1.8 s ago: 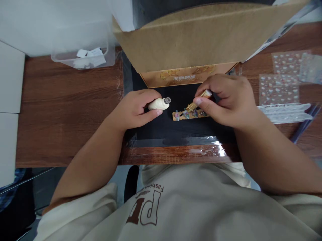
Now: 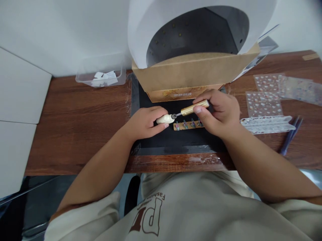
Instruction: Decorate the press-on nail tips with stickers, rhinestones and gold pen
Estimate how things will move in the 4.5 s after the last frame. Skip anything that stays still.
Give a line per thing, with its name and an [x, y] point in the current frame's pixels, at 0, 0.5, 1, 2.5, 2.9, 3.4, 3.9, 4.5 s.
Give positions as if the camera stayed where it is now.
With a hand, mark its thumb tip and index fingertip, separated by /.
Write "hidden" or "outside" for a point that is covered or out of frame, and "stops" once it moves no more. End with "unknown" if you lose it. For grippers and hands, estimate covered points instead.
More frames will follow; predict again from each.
cream gel polish bottle: [165, 119] [167, 119] [167, 117] [166, 117] [163, 115] stops
gold polish brush cap: [195, 108] [184, 110] [182, 109] [164, 112] [160, 109] [160, 108] [159, 105] [158, 105]
left hand: [168, 125]/[166, 121] [170, 125]/[166, 120] [170, 123]/[166, 119] [166, 122]/[163, 119] [164, 119]/[161, 116] [161, 118]/[159, 114] stops
right hand: [192, 109]/[191, 108] [179, 115]/[178, 110] [180, 115]/[177, 107] [170, 114]/[171, 108] [185, 113]/[182, 107] [251, 110]/[255, 93] [208, 128]/[208, 118] [204, 131]/[204, 126]

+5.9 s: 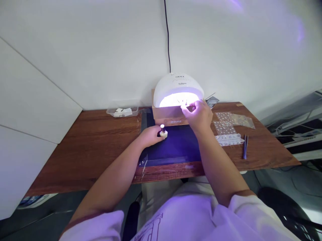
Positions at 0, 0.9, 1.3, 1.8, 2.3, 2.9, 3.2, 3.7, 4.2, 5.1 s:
right hand: [183, 107]/[189, 108] [180, 104]/[183, 105] [180, 102]/[182, 105] [204, 74]/[197, 68] [183, 76]/[179, 74] [182, 76]/[178, 72] [182, 76]/[179, 72] [191, 144]/[204, 145] [179, 141]/[188, 144] [179, 148]/[181, 151]

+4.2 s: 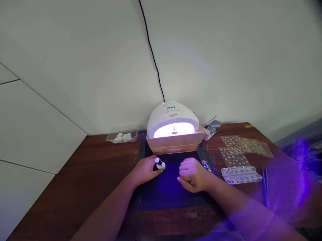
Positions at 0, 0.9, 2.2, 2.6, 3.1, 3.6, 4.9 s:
right hand: [178, 178]/[189, 182] [180, 185]/[183, 187] [179, 188]/[185, 189] [179, 182]/[185, 184] [179, 182]/[184, 184] [178, 183]/[184, 184] [181, 184]/[191, 185]

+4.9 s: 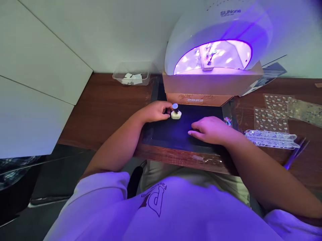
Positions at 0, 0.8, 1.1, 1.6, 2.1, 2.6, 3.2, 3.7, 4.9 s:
left hand: [169, 117]/[173, 115] [168, 115]/[173, 114] [167, 114]/[173, 113] [165, 114]/[171, 113] [171, 114]/[173, 113] [151, 126]/[152, 123] [143, 157]/[143, 146] [147, 161]/[144, 143] [156, 92]/[156, 92]
right hand: [189, 132]/[199, 135] [192, 130]/[205, 129] [197, 131]/[207, 128] [199, 131]/[206, 128] [198, 130]/[204, 129] [196, 131]/[203, 130] [193, 130]/[199, 130] [191, 129]/[197, 130] [188, 130]/[194, 131]

